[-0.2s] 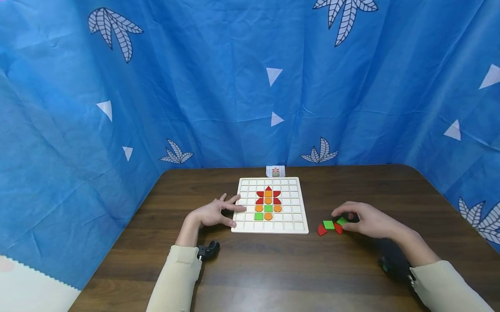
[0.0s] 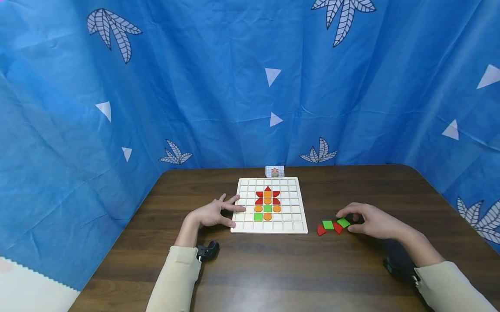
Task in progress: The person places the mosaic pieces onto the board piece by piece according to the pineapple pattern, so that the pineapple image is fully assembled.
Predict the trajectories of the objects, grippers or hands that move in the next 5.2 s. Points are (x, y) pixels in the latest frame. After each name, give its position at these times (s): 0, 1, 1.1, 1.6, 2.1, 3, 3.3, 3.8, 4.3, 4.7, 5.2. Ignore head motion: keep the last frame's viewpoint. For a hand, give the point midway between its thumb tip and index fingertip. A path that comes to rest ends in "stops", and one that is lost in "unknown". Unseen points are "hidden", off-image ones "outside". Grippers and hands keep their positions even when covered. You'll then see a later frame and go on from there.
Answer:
green square tile: (343, 223) (339, 217) (335, 215) (305, 211) (281, 214) (277, 216) stops
right hand: (342, 225) (341, 221) (338, 220) (307, 215) (283, 218) (279, 219) (287, 217) (319, 220) (340, 234) (340, 234) (339, 229)

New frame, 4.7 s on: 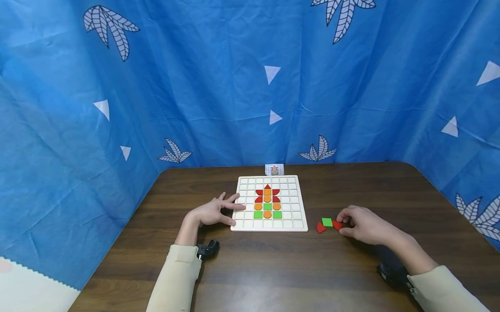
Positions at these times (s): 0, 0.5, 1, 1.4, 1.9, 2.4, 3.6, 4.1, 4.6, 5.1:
red quarter-circle tile: (337, 225) (336, 221) (309, 218) (283, 219) (263, 223) (258, 223) stops
right hand: (340, 232) (339, 227) (311, 224) (285, 223) (265, 228) (259, 227) (267, 227) (297, 223) (324, 225) (328, 224)

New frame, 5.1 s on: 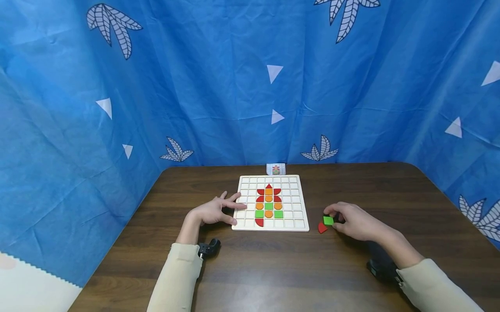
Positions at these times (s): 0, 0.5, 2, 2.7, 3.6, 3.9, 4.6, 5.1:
green square tile: (328, 221) (316, 213) (269, 223) stops
red quarter-circle tile: (322, 227) (322, 227) (322, 227) hidden (322, 225) (325, 224) (324, 225) (312, 221)
right hand: (329, 224) (316, 216) (270, 226) (296, 224) (324, 230) (326, 224) (323, 230) (311, 226)

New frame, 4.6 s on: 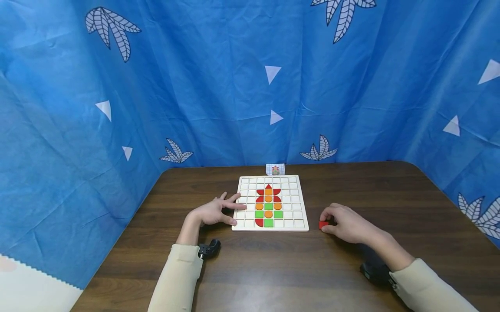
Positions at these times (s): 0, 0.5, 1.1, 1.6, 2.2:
red quarter-circle tile: (323, 224) (311, 221) (285, 222) (277, 222) (277, 223)
right hand: (323, 229) (310, 226) (284, 225) (278, 226) (277, 227)

